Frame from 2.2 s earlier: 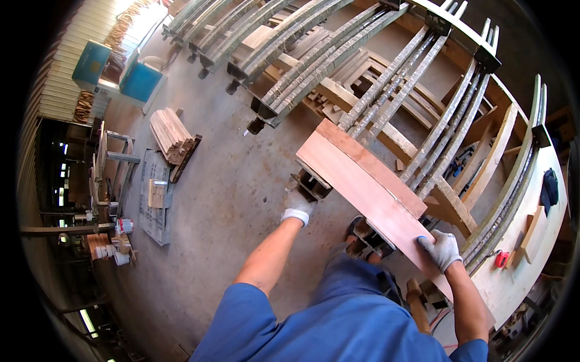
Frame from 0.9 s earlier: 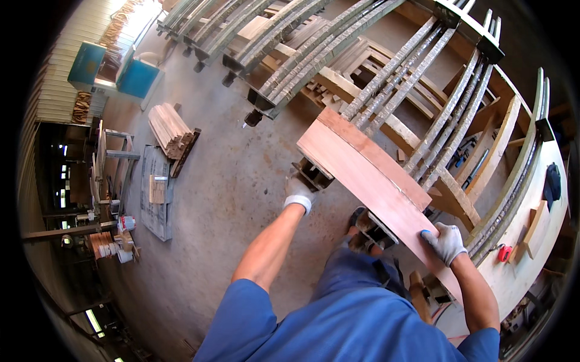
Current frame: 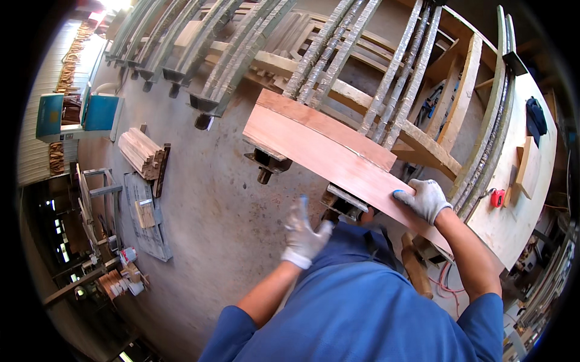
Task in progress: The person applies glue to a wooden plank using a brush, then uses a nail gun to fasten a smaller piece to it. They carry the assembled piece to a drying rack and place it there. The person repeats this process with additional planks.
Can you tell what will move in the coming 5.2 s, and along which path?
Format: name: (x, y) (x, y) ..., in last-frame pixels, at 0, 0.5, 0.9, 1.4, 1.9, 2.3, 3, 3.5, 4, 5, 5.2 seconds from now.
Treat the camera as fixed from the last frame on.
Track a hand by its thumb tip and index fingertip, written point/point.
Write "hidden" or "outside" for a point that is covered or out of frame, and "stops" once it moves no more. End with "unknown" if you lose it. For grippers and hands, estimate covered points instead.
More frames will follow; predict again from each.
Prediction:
left hand: (327, 226)/(299, 198) (348, 206)/(343, 197) (348, 208)/(345, 196) (343, 210)/(339, 202) (345, 213)/(342, 204) (347, 205)/(341, 194) (344, 205)/(338, 192) (342, 203)/(335, 190) (346, 205)/(339, 191) (286, 190)/(275, 179) (239, 133)/(233, 127)

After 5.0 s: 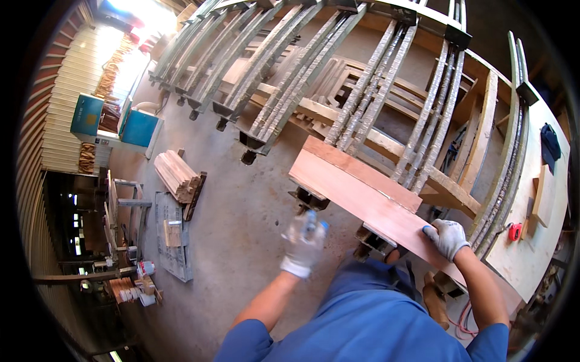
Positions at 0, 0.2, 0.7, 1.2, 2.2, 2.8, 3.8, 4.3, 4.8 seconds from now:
left hand: (323, 226)/(313, 216) (283, 171)/(277, 165) (302, 165)/(303, 162) (287, 204)/(296, 208) (356, 269)/(351, 269) (413, 305)/(410, 303) outside unknown
right hand: (424, 229)/(436, 232) (426, 229)/(439, 229) (427, 231)/(437, 235) (430, 227)/(436, 233) outside outside outside unknown

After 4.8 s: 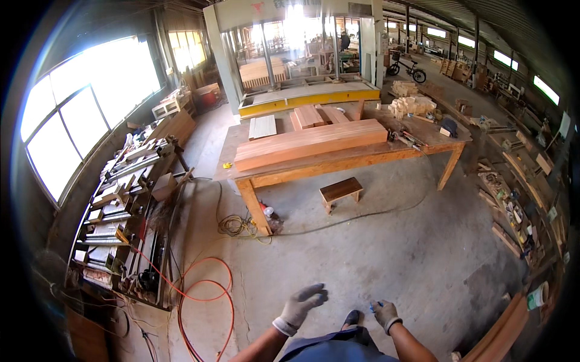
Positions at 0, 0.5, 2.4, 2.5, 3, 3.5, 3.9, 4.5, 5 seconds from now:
short glued wooden piece: hidden hidden (278, 133) (280, 131) (283, 126) (302, 112) (345, 126) (354, 148) (359, 154)
long wooden plank: (313, 149) (313, 149) (313, 149) (313, 149) (313, 149) (313, 149) (313, 149) (328, 174) (311, 172)
left hand: (319, 296)/(322, 287) (313, 240)/(316, 242) (287, 155)/(281, 148) (287, 154)/(281, 148) (288, 155)/(281, 148) (301, 122)/(294, 109) (331, 125)/(336, 116) (345, 152)/(343, 144) (352, 155)/(349, 146)
right hand: (372, 302)/(374, 308) (357, 226)/(356, 238) (282, 150)/(286, 145) (287, 146)/(291, 142) (288, 135)/(292, 139) (328, 120)/(326, 125) (377, 135)/(370, 143) (392, 151)/(395, 150) (386, 161)/(386, 156)

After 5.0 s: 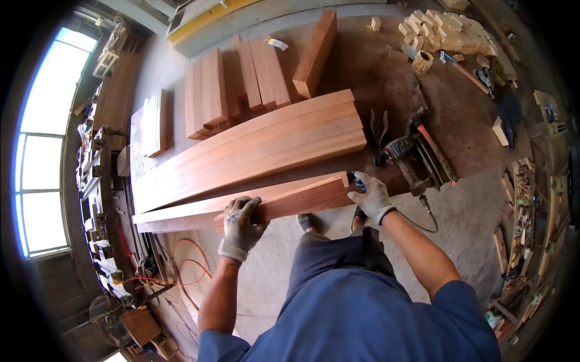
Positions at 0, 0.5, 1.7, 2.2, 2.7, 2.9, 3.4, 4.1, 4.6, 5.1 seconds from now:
short glued wooden piece: (285, 202) (290, 194) (288, 191) stops
pneumatic nail gun: (403, 156) (403, 156) (404, 153) (403, 167) (381, 176) (381, 175) (382, 175) (385, 178) (384, 181) (398, 157)
left hand: (265, 218)/(260, 201) (269, 210)/(266, 188) (334, 187)/(338, 169) (335, 187)/(338, 170) (336, 187)/(339, 170) (336, 187)/(339, 170) (336, 187)/(339, 170) (336, 187)/(339, 169) (337, 188)/(340, 169) (342, 185)/(344, 164)
right hand: (352, 194)/(357, 174) (346, 198)/(350, 180) (405, 180)/(416, 155) (401, 192)/(397, 186) (389, 201)/(388, 193) (388, 201)/(386, 192) (389, 199)/(386, 190) (390, 206)/(386, 192) (391, 207)/(387, 195) (400, 180)/(394, 163)

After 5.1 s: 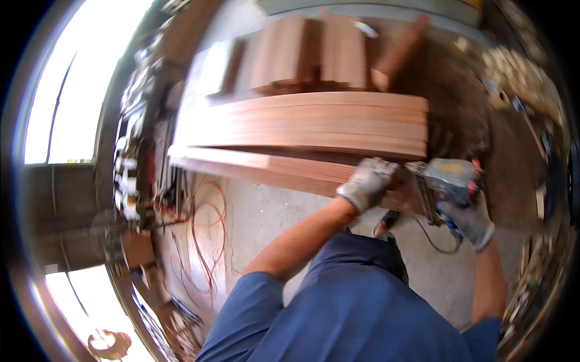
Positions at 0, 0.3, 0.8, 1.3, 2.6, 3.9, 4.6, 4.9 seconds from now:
short glued wooden piece: (333, 173) (340, 175) (349, 180) (346, 177) (358, 178) (362, 176) (354, 176) (343, 173)
long wooden plank: (265, 165) (254, 165) (269, 166) (271, 166) (278, 163) (278, 165) (272, 164) (262, 165)
pneumatic nail gun: (449, 183) (408, 160) (292, 135) (250, 136) (242, 150) (243, 152) (228, 132) (325, 88)
left hand: (386, 188)/(395, 169) (340, 180)/(346, 151) (334, 172)/(336, 169) (334, 152)/(341, 140) (345, 170)/(346, 166) (347, 167)/(348, 166) (338, 170)/(340, 168) (320, 172)/(326, 161)
right hand: (442, 205)/(442, 186) (412, 189)/(416, 169) (311, 163)/(320, 142) (273, 151)/(284, 142) (265, 149)/(277, 135) (268, 144)/(277, 133) (253, 133)/(265, 122) (350, 118)/(364, 105)

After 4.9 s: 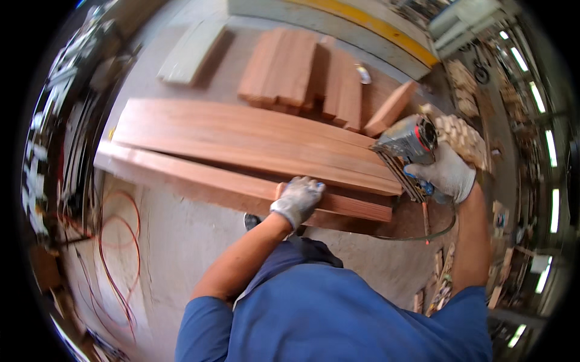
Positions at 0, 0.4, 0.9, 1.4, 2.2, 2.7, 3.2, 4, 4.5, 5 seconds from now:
short glued wooden piece: (337, 203) (333, 202) (322, 203) (309, 200) (331, 218) (334, 236) (235, 270) outside outside outside
long wooden plank: (240, 184) (248, 185) (243, 187) (229, 182) (238, 194) (241, 256) (257, 333) outside outside outside
pneumatic nail gun: (408, 145) (422, 204) (417, 208) (415, 211) (415, 211) (415, 211) hidden hidden hidden hidden
left hand: (312, 199)/(319, 189) (301, 198)/(306, 190) (279, 205)/(288, 178) (274, 201)/(284, 179) (226, 196)/(233, 173) (224, 266)/(221, 253) (267, 356)/(252, 349) outside outside outside
right hand: (407, 170)/(409, 160) (414, 215)/(422, 212) (395, 206)/(403, 201) (358, 218)/(362, 209) (376, 238)/(383, 225) (388, 223)/(387, 209) (290, 229)/(279, 205) (225, 298)/(226, 293) (147, 319)/(146, 316) (161, 355)/(161, 351)

